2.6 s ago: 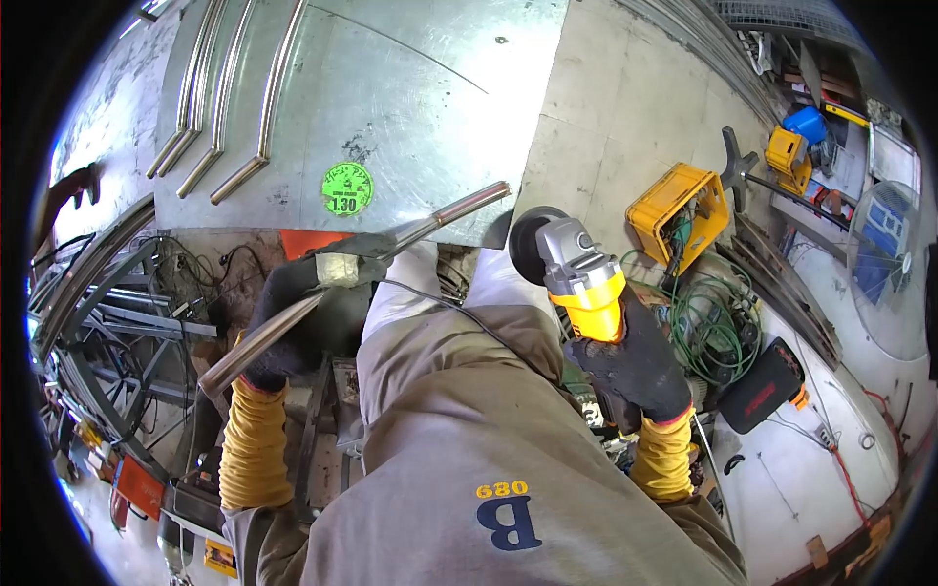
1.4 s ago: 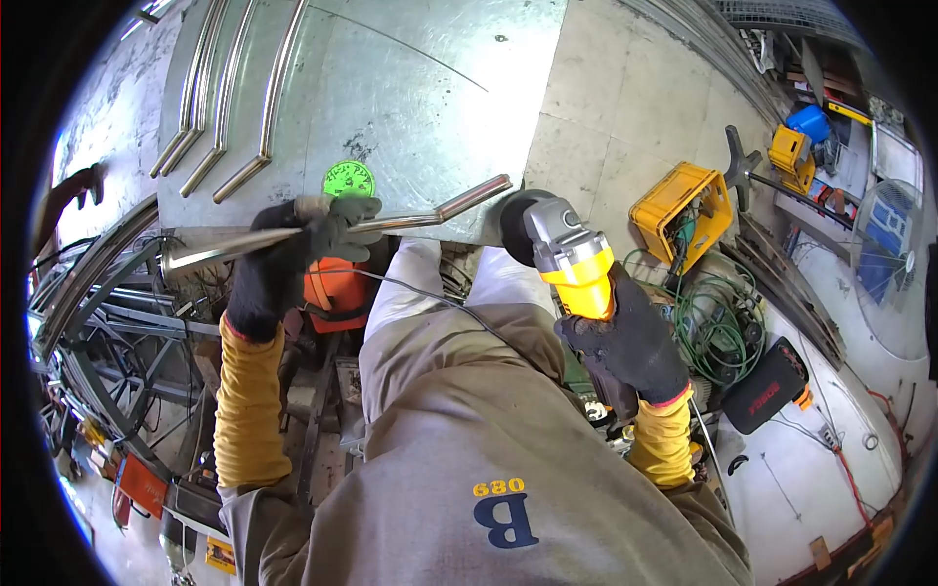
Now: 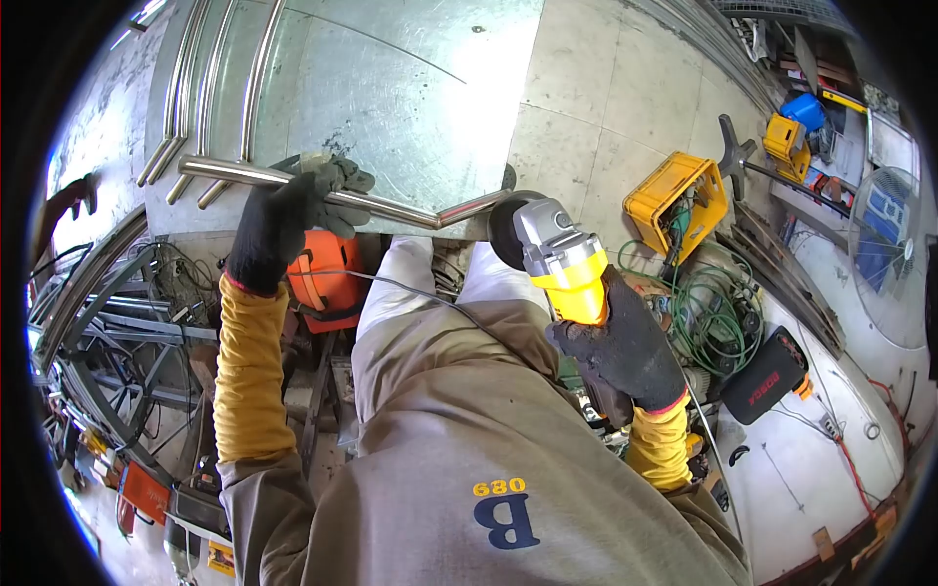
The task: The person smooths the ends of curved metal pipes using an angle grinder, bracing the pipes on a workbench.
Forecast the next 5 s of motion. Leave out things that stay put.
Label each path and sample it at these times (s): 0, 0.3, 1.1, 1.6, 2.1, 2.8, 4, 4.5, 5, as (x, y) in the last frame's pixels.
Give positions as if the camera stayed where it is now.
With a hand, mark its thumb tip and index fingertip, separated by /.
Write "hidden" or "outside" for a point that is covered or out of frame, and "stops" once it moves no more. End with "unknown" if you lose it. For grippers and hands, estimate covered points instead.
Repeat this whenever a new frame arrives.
bent steel pipe: (359, 201) (353, 216) (357, 201) (358, 195) (358, 194) (358, 193) (358, 194) (357, 193) (364, 167)
left hand: (328, 178)/(352, 178) (329, 196)/(354, 196) (323, 176)/(348, 173) (331, 189)/(352, 171) (335, 194)/(352, 172) (336, 202)/(350, 178) (322, 170)/(346, 167) (325, 173)/(347, 168) (324, 119)/(341, 125)

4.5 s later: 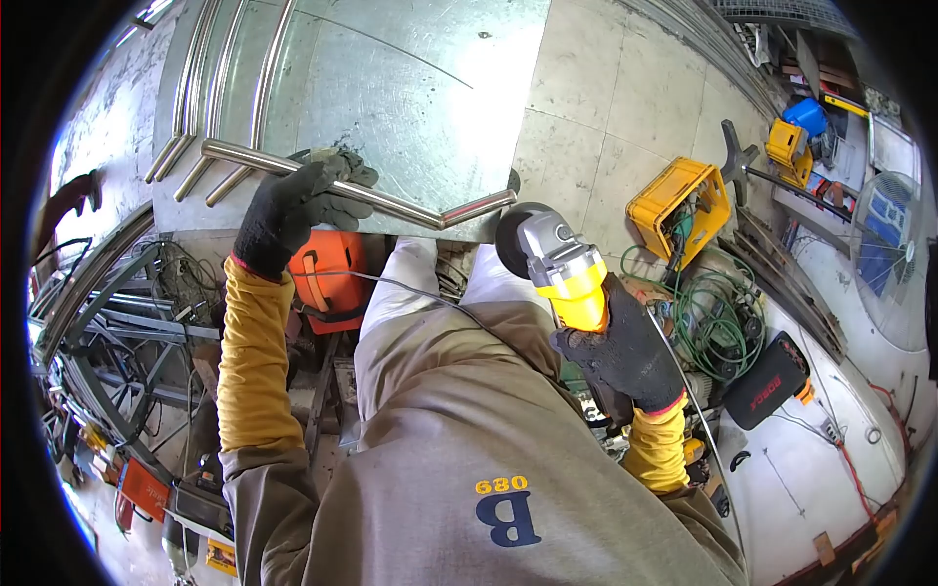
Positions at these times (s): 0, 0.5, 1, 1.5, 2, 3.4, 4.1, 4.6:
bent steel pipe: (365, 195) (372, 169) (375, 170) (377, 162) (382, 151) (440, 130) stops
yellow angle grinder: (567, 274) (575, 273) (551, 279) (559, 279) (558, 266) (578, 223) (584, 223) (589, 222)
left hand: (333, 175)/(355, 170) (333, 122)/(349, 128) (330, 116)/(348, 120) (333, 112)/(348, 116) (348, 98)/(351, 114) (472, 162)/(493, 130) (473, 163)/(491, 129) (479, 160)/(495, 129)
right hand: (556, 335)/(577, 287) (562, 334)/(582, 289) (542, 336)/(564, 290) (540, 328)/(565, 288) (535, 303)/(561, 266) (562, 268)/(580, 225) (572, 274)/(590, 225) (578, 273)/(595, 226)

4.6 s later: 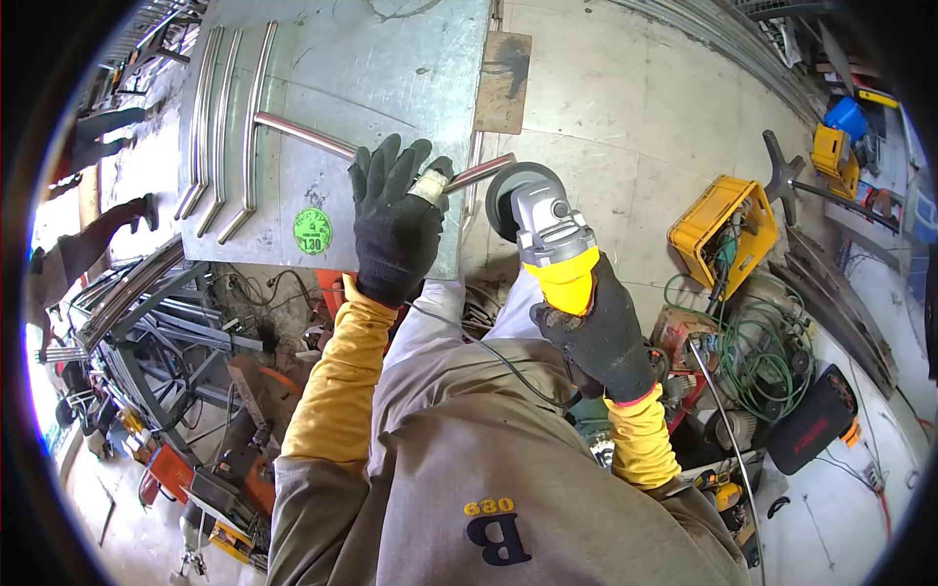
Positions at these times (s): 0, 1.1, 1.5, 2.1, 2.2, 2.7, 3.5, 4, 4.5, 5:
yellow angle grinder: (557, 252) (570, 241) (569, 233) (564, 227) (570, 239) (558, 242) (559, 254) (550, 242) (545, 237) (540, 232)
right hand: (543, 309)/(566, 256) (553, 305)/(586, 265) (556, 305)/(583, 255) (552, 299)/(582, 256) (556, 307)/(585, 262) (545, 305)/(572, 247) (540, 299)/(571, 247) (541, 282)/(571, 229) (531, 274)/(555, 229) (528, 270)/(552, 220)

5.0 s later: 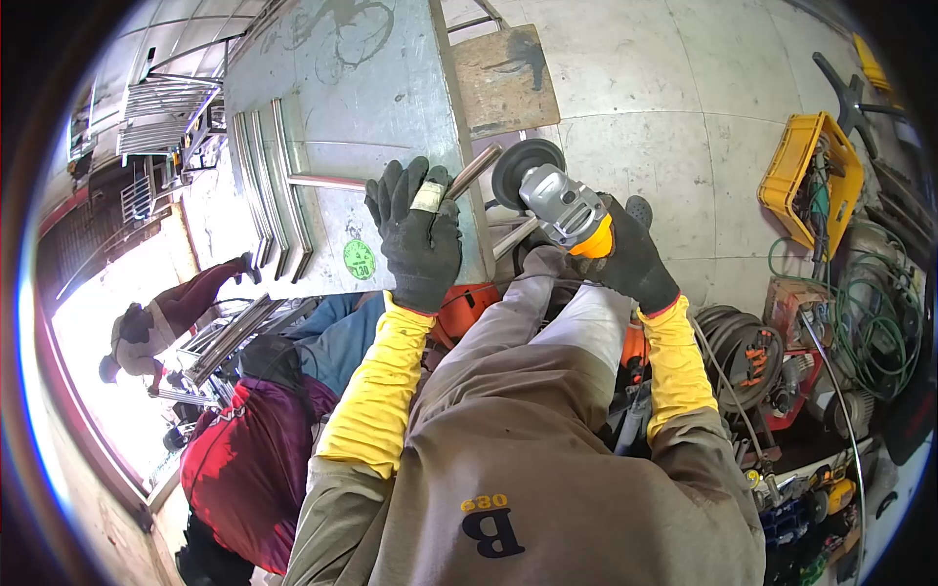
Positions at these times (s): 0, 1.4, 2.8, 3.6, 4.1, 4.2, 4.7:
bent steel pipe: (396, 190) (442, 308) (416, 324) (419, 323) (459, 304) (457, 303) (447, 301)
yellow angle grinder: (572, 215) (500, 288) (469, 306) (459, 296) (473, 291) (465, 293) (490, 289)
left hand: (444, 205)/(443, 170) (452, 309)/(432, 295) (437, 317)/(430, 296) (439, 316)/(437, 299) (462, 307)/(448, 301) (461, 307)/(448, 301) (454, 304)/(451, 305)
right hand: (569, 258)/(581, 200) (528, 357)/(517, 289) (487, 379)/(498, 313) (478, 369)/(492, 301) (491, 369)/(509, 298) (482, 368)/(498, 295) (506, 368)/(522, 292)

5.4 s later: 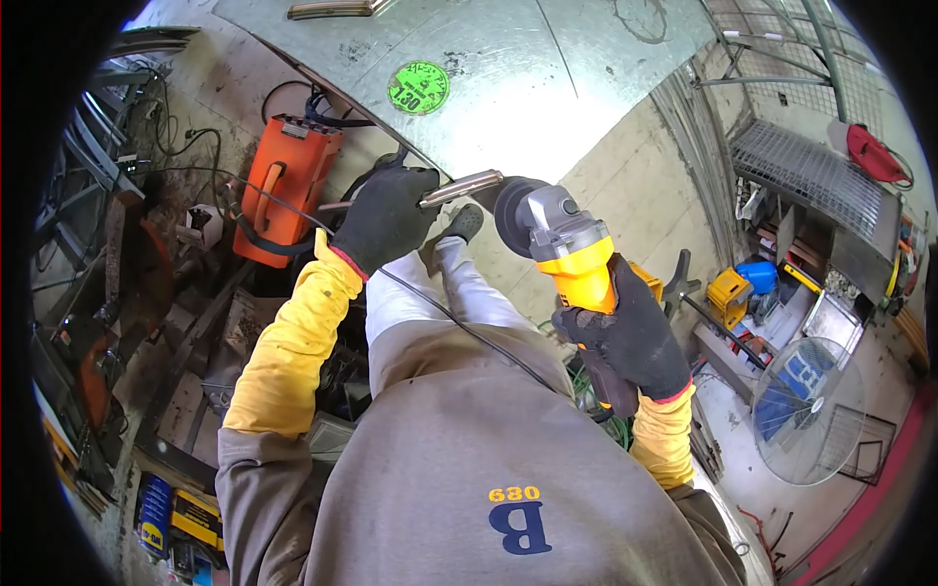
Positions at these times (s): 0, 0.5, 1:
bent steel pipe: (431, 199) (406, 197) (427, 198)

